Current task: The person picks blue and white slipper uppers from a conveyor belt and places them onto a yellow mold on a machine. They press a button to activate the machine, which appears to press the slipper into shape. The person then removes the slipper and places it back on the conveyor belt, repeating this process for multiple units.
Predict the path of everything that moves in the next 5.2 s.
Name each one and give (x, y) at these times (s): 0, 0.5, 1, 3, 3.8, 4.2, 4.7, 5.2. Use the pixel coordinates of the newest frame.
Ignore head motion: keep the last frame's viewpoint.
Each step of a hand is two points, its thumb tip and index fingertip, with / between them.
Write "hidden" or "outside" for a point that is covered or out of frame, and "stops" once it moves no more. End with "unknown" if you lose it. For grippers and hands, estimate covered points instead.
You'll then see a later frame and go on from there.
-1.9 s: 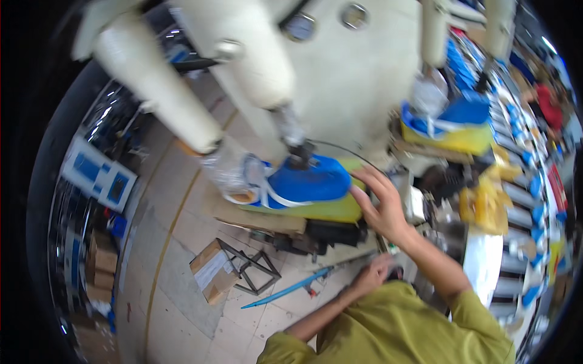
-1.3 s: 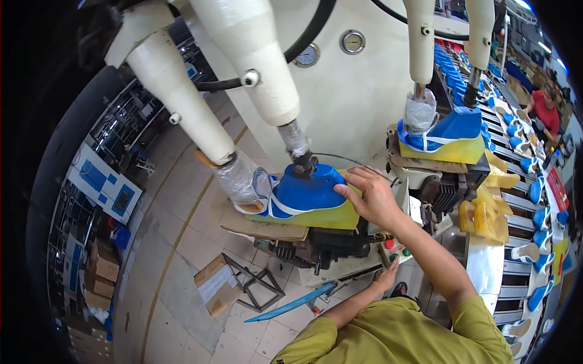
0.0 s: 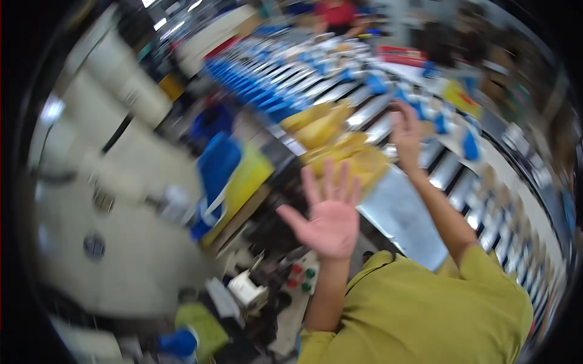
blue shoe last with white strappy sandal: (215, 177) (220, 178) (204, 195) (478, 164) (492, 158) (489, 154) stops
blue shoe last with white strappy sandal: (480, 185) (480, 185) (480, 185) (480, 185) (480, 185) (480, 185) (474, 185) (414, 193)
left hand: (281, 208)/(311, 165) (285, 170)/(266, 165) (249, 206)/(259, 189) (382, 207)/(381, 211) (360, 234)/(357, 239) (331, 244)/(330, 246) (361, 235)/(360, 236) (410, 201)/(416, 204)
right hand: (394, 115)/(396, 101) (231, 154)/(230, 142) (227, 186)/(217, 166) (481, 171)/(481, 171) (496, 165)/(500, 160) (456, 167)/(469, 158) (472, 178)/(490, 174) (437, 180)/(435, 174)

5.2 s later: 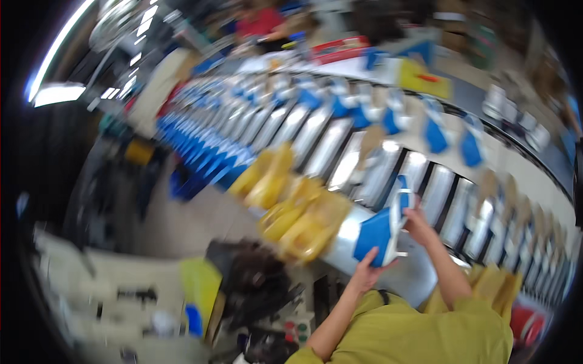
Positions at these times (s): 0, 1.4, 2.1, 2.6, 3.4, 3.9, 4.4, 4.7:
blue shoe last with white strappy sandal: (383, 229) hidden hidden (352, 239) stops
blue shoe last with white strappy sandal: (368, 151) (277, 254) (306, 301) (301, 299) (300, 288) (207, 307) (177, 294) (177, 292)
dark blue toe pad: (193, 320) (193, 320) (199, 306) (260, 254) (264, 246) (187, 310) (186, 323) (188, 327)
left hand: (375, 248)/(387, 242) (320, 234)/(310, 214) (279, 281)/(314, 262) (285, 284)/(328, 272) (285, 277)/(323, 263) (210, 313)/(210, 269) (186, 304)/(186, 274) (189, 309)/(194, 284)
right hand: (406, 210)/(406, 194) (269, 300)/(233, 287) (193, 300)/(191, 284) (280, 225)/(273, 212) (280, 222)/(268, 211) (248, 307)/(217, 284) (180, 286)/(165, 268) (180, 282)/(169, 264)

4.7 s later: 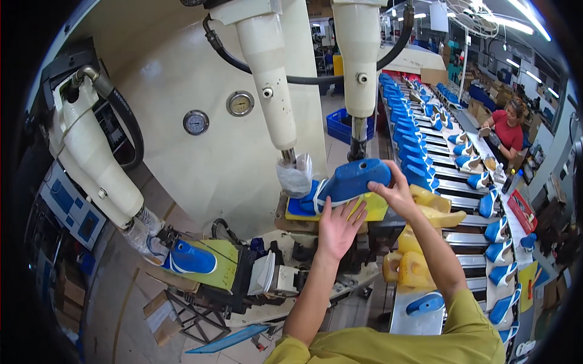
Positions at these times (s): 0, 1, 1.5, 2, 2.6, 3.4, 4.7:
blue shoe last with white strappy sandal: (191, 259) (191, 259) (191, 259) (191, 259) (191, 259) (180, 261) (309, 308)
dark blue toe pad: (302, 204) (291, 200) stops
left hand: (327, 199)/(353, 195) (324, 215)/(332, 206) (359, 271)/(363, 260) (325, 317)/(320, 301) (335, 314)/(336, 303) (244, 289)/(237, 283) (286, 291)/(319, 289)
right hand: (369, 185)/(375, 166) (372, 184)/(378, 173) (377, 178)/(375, 170) (378, 179)/(374, 170) (398, 175)/(399, 163) (191, 269)/(197, 257) (311, 260)/(312, 251)

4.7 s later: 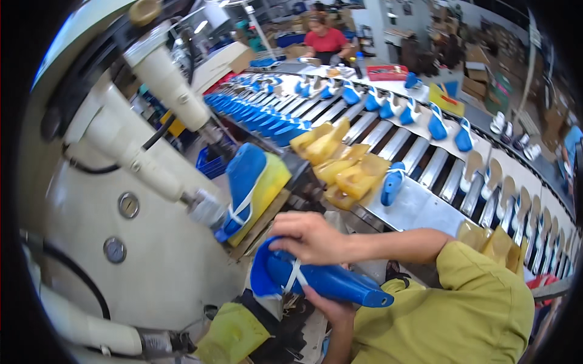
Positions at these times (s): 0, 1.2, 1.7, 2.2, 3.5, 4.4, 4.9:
blue shoe last with white strappy sandal: (328, 280) (463, 158) (493, 147) (477, 146) stops
blue shoe last with white strappy sandal: (471, 170) (471, 170) (471, 170) (471, 170) (471, 184) (420, 196) (420, 205)
dark blue toe pad: (265, 268) (434, 215) (434, 215) (434, 215) (434, 215) (434, 215) (432, 227)
left hand: (298, 289)/(316, 262) (438, 173)/(434, 175) (411, 209)/(410, 212) (403, 225)/(402, 228) (415, 222)/(412, 221) (419, 205)/(410, 201) (416, 226)/(407, 211)
right hand: (279, 245)/(271, 238) (477, 169)/(472, 171) (497, 153)/(503, 156) (490, 152)/(495, 152) (465, 173)/(479, 168) (436, 192)/(431, 202) (438, 235)/(440, 223)

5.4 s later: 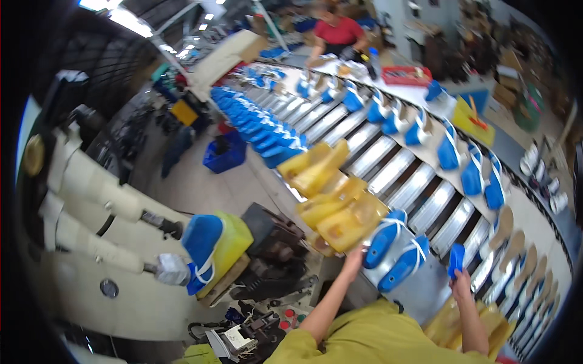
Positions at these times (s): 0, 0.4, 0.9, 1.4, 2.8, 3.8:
blue shoe last with white strappy sandal: (384, 238) (389, 237) (357, 269) (313, 321) outside outside
dark blue toe pad: (456, 260) (439, 221) (358, 206) (270, 295) outside outside
left hand: (363, 244)/(367, 248) (389, 223)/(391, 230) (349, 259)/(358, 255) (302, 315)/(314, 298) outside outside
right hand: (455, 270)/(454, 265) (443, 228)/(447, 221) (377, 194)/(368, 182) (316, 271)/(283, 251) outside outside/(184, 362)

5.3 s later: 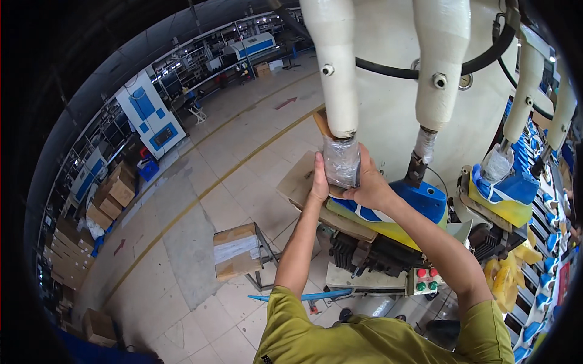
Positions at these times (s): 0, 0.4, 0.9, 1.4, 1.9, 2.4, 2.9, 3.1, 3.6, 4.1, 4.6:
blue shoe last with white strappy sandal: (410, 202) (410, 202) (410, 202) (410, 202) (402, 200) (398, 194) (409, 195) stops
blue shoe last with white strappy sandal: (510, 187) (510, 187) (510, 187) (510, 187) (510, 187) (510, 187) (510, 187) (510, 187) (511, 187) (494, 234) (485, 269)
dark blue toe pad: (478, 177) (478, 177) (478, 177) (478, 177) (478, 177) (478, 177) (478, 177) (478, 177) (478, 177) (486, 191) (516, 200)
yellow sole mold: (394, 232) (394, 232) (389, 231) (392, 226) (394, 217) stops
left hand: (315, 151)/(337, 145) (303, 162)/(314, 156) (301, 192)/(307, 184) (305, 204)/(303, 193) (413, 302)/(421, 286) (413, 304)/(419, 288) (460, 306)/(467, 299) (514, 265)/(519, 251) (520, 227)/(519, 213) (493, 209)/(506, 216) (497, 244)/(512, 262)
right hand: (341, 191)/(360, 140) (378, 206)/(381, 174) (443, 217)/(442, 203) (446, 211)/(436, 196) (428, 202)/(431, 194) (426, 199)/(430, 190) (515, 204)/(525, 193) (537, 195)/(543, 187) (526, 191)/(532, 182) (520, 215)/(522, 209) (524, 200)/(526, 201)

